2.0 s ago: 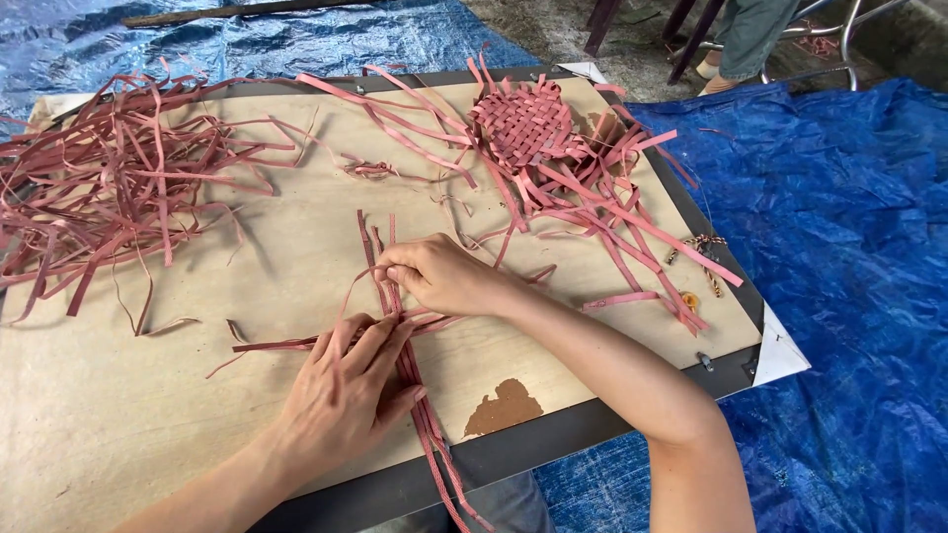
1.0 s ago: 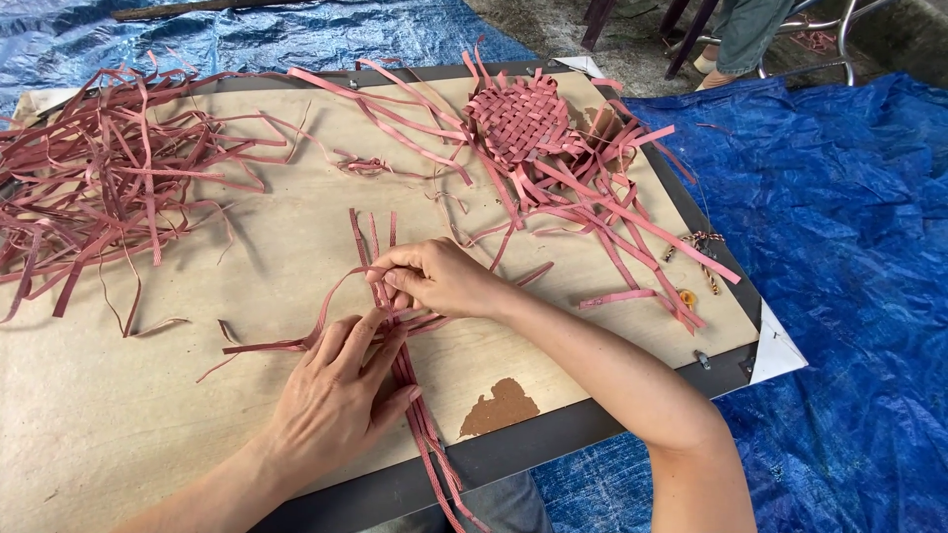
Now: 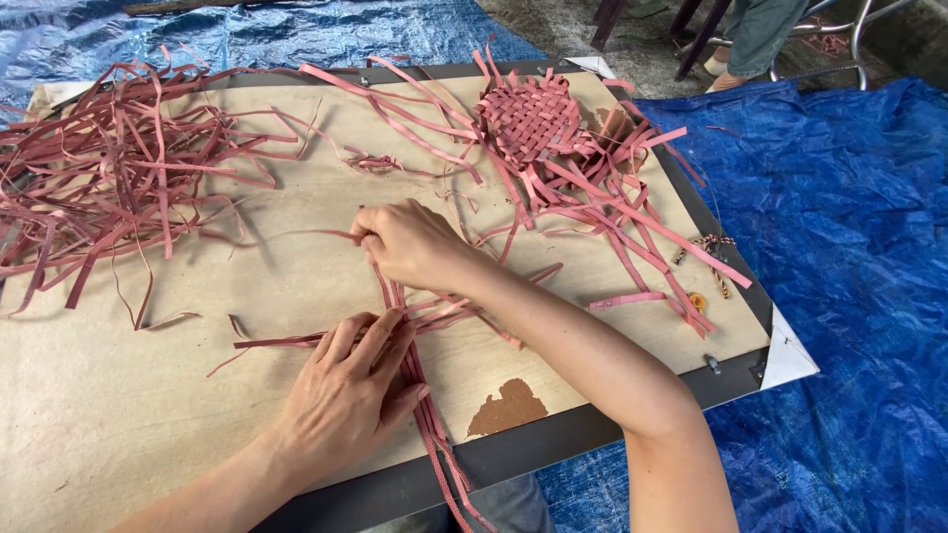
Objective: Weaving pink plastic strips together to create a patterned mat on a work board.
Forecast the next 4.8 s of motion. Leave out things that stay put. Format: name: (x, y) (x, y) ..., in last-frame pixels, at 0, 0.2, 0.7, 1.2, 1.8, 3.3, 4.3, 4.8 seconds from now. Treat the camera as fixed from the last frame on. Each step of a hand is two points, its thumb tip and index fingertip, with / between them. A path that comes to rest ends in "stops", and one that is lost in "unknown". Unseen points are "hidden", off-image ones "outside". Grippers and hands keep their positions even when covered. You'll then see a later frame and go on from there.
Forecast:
pink plastic weaving strip: (361, 240) (361, 228) (345, 184) (317, 244) (356, 231) (378, 272) (381, 294) (391, 296)
right hand: (370, 243)/(361, 254) (373, 230)/(357, 237) (347, 176)/(337, 173) (357, 224)/(330, 256) (376, 231)/(371, 240) (367, 258)/(353, 257) (423, 238)/(377, 267) (426, 279)/(424, 284)

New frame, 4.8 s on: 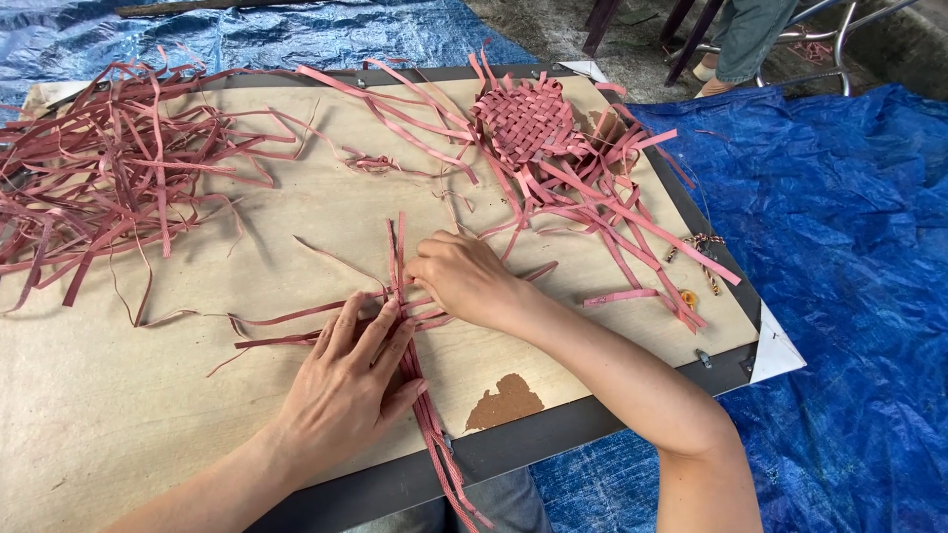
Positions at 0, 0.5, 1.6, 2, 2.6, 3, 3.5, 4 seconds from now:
left hand: (425, 382)/(410, 323) (426, 381)/(415, 318) (427, 386)/(412, 322) (425, 383)/(409, 328) (427, 384)/(414, 323) (417, 374)/(389, 322) (400, 357)/(384, 318) (383, 342)/(384, 338)
right hand: (423, 280)/(421, 284) (431, 295)/(403, 289) (411, 307)/(402, 304) (409, 307)/(410, 305) (416, 326)/(391, 305) (412, 334)/(398, 315) stops

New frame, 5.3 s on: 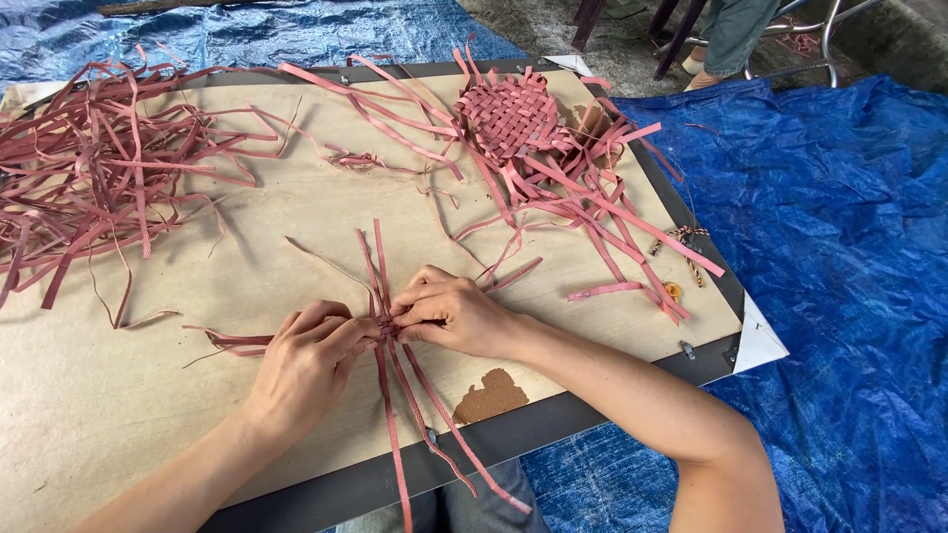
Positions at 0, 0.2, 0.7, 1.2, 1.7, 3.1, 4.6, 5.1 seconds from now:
left hand: (346, 341)/(371, 332) (373, 343)/(378, 334) (379, 344)/(376, 334) (360, 350)/(382, 321) (382, 362)/(384, 341) (358, 363)/(388, 326) (390, 362)/(383, 353) (380, 357)/(382, 344)
right hand: (401, 337)/(391, 322) (400, 340)/(395, 326) (394, 341)/(394, 324) (393, 344)/(386, 326) (402, 341)/(389, 328) (402, 356)/(389, 327) (399, 353)/(390, 331) (394, 338)/(388, 328)

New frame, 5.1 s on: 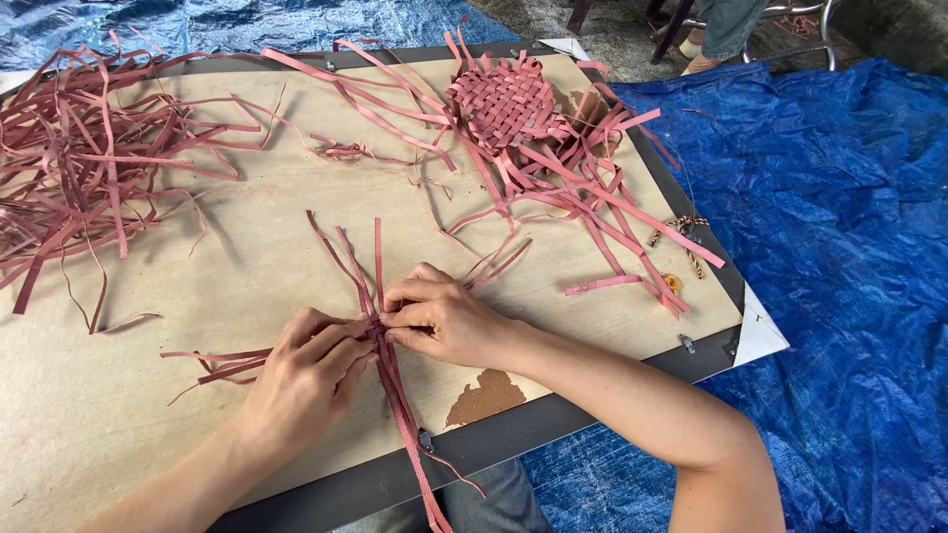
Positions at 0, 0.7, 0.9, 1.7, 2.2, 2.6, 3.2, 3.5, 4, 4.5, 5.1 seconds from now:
left hand: (371, 354)/(372, 341) (368, 341)/(371, 321) (365, 347)/(373, 332) (360, 356)/(374, 321) (346, 357)/(369, 333) (373, 357)/(363, 343) (376, 358)/(372, 340) (375, 358)/(382, 316) (360, 347)/(381, 318) (360, 346)/(382, 317) (352, 352)/(378, 325)
right hand: (385, 334)/(378, 325) (389, 333)/(376, 322) (390, 335)/(381, 324) (391, 333)/(389, 324) (391, 333)/(389, 330) (387, 333)/(393, 329) (389, 330)/(390, 337) (388, 334)/(401, 335) (402, 330)/(402, 323) (382, 301)/(376, 296) (358, 285)/(365, 287)

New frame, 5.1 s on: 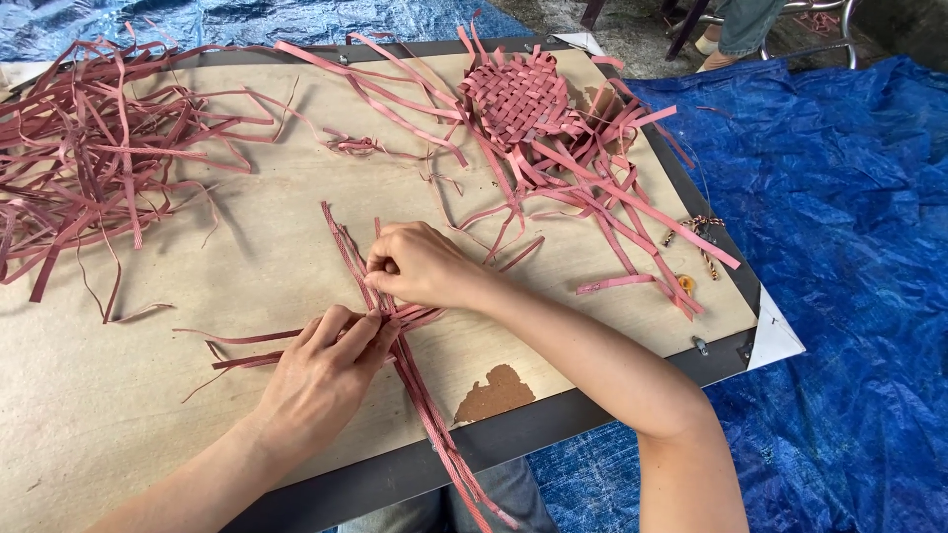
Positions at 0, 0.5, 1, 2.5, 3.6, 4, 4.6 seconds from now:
left hand: (364, 346)/(391, 320) (369, 344)/(392, 319) (362, 343)/(394, 315) (383, 349)/(384, 297) (368, 335)/(373, 320) (358, 336)/(378, 326) (391, 354)/(385, 336)
right hand: (371, 280)/(377, 281) (374, 279)/(376, 284) (367, 272)/(375, 276) (403, 335)/(393, 311) stops

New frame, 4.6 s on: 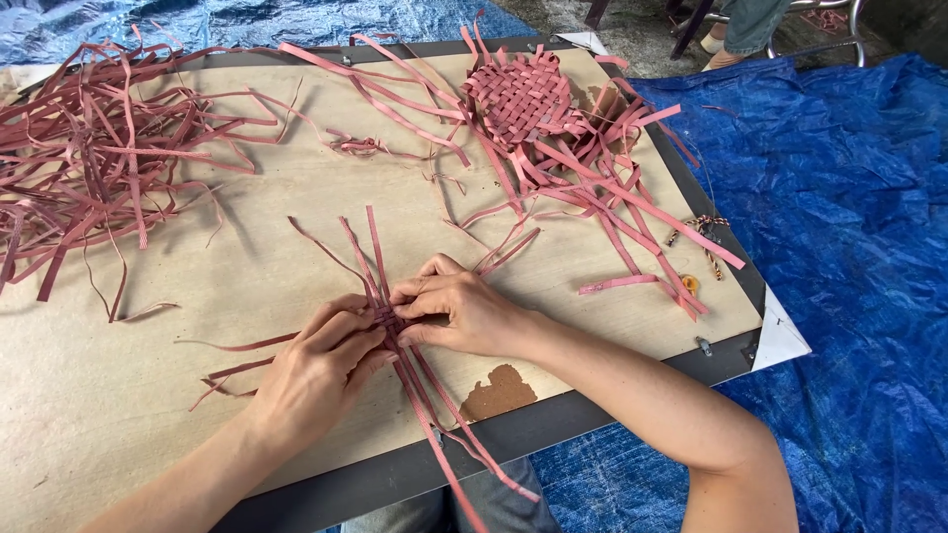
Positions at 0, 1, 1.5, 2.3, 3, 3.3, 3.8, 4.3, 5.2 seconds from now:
small tangled pink strip scrap: (354, 145) (354, 145) (354, 145) (354, 145) (354, 145) (351, 115) (338, 170) stops
loose pink plastic strip: hidden hidden hidden hidden hidden hidden hidden (416, 139) (628, 46)
left hand: (391, 354)/(384, 336) (395, 356)/(389, 337) (375, 347)/(400, 325) (396, 359)/(405, 320) (390, 358)/(395, 339) (376, 356)/(393, 340) (379, 355)/(389, 344) (375, 354)/(395, 337) (367, 348)/(397, 332)
right hand: (402, 340)/(391, 314) (405, 334)/(387, 307) (409, 335)/(378, 277) (409, 332)/(378, 286) (408, 154)/(389, 139) (392, 112)/(380, 112) (346, 71)/(306, 35) (454, 186)/(436, 189) (671, 71)/(587, 88)

